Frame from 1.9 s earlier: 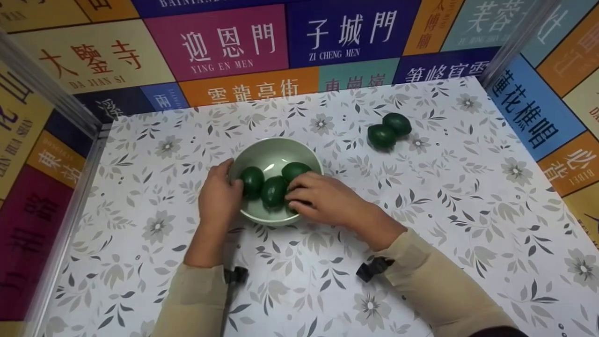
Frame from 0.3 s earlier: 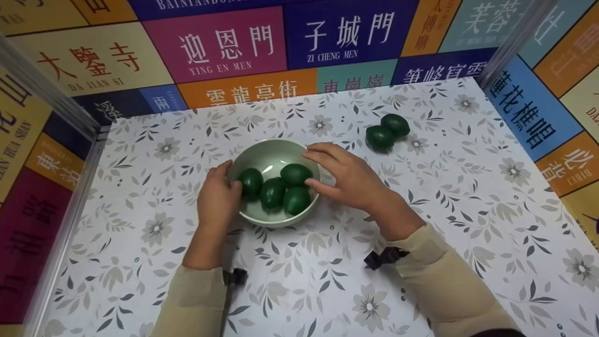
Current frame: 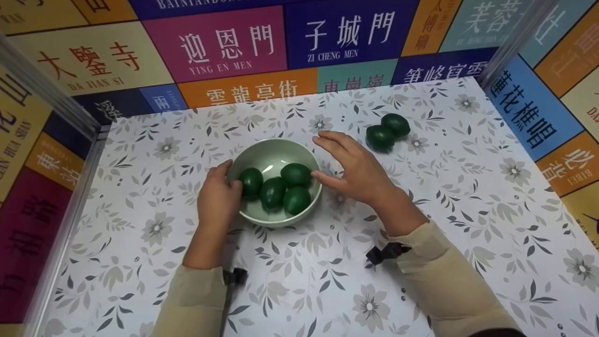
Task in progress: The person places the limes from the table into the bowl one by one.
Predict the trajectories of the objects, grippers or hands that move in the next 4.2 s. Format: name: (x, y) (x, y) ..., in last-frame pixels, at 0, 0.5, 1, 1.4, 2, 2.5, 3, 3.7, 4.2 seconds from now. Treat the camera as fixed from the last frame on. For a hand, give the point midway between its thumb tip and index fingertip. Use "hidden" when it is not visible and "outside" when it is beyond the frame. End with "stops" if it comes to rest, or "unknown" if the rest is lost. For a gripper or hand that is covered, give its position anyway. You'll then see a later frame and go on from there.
right hand: (320, 152) (338, 135) (354, 124) (362, 123) (371, 123) (372, 126) (373, 127) stops

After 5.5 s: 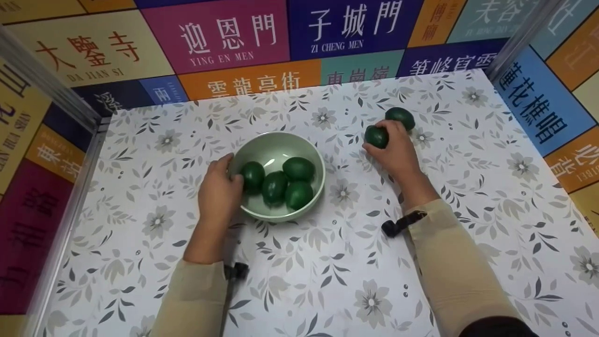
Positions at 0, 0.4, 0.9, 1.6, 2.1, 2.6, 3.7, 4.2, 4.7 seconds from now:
green lime: (377, 137) (377, 138) (377, 137) (377, 137) (377, 136) (377, 134) (371, 131) (363, 129) (341, 132)
right hand: (376, 132) (375, 131) (376, 130) (375, 130) (375, 129) (374, 127) (369, 124) (360, 122) (339, 126)

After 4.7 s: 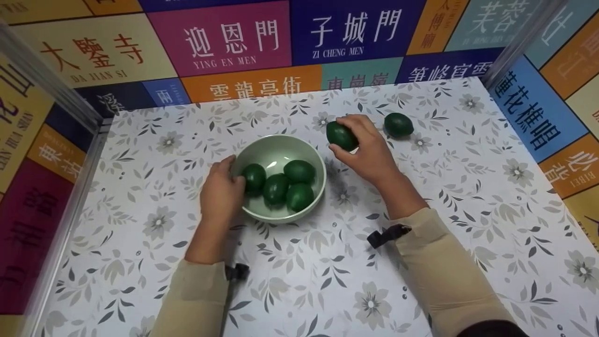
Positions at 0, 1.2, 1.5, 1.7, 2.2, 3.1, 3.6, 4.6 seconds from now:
green lime: (342, 136) (292, 148) (284, 153) (281, 156) (275, 158) (270, 159) stops
right hand: (340, 130) (289, 143) (282, 149) (279, 151) (274, 153) (270, 154) (271, 157) (274, 162)

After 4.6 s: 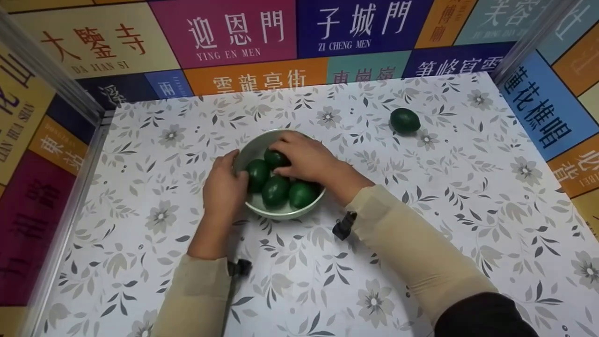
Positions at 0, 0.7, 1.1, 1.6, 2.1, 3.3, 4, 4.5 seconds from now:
right hand: (278, 157) (288, 155) (304, 148) (334, 128) (362, 112) (391, 103) (401, 106) (402, 110)

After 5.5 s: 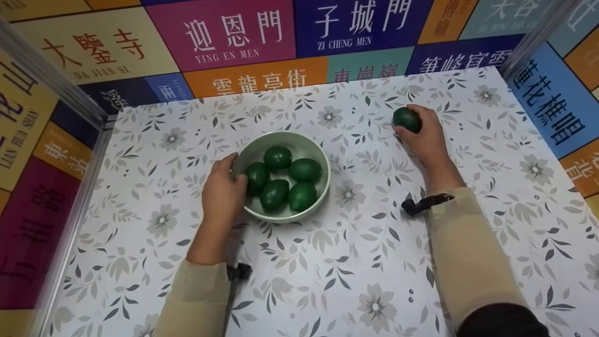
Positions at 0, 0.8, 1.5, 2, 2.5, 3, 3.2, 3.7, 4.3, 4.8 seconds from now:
green lime: (407, 119) (407, 120) (406, 120) (402, 117) (399, 113) (391, 112) (387, 112) (365, 118) (327, 133) (304, 149)
right hand: (407, 112) (408, 112) (408, 111) (404, 109) (400, 104) (391, 105) (386, 106) (364, 112) (328, 128) (306, 144)

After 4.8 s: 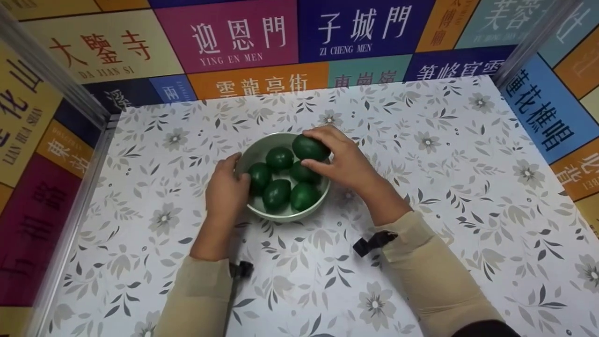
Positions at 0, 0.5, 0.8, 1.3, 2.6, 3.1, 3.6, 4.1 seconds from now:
green lime: (310, 148) (291, 167) (286, 169) (286, 170) (282, 173) (282, 177) stops
right hand: (309, 144) (291, 162) (286, 165) (286, 166) (281, 166) (280, 172) (280, 171) (285, 171)

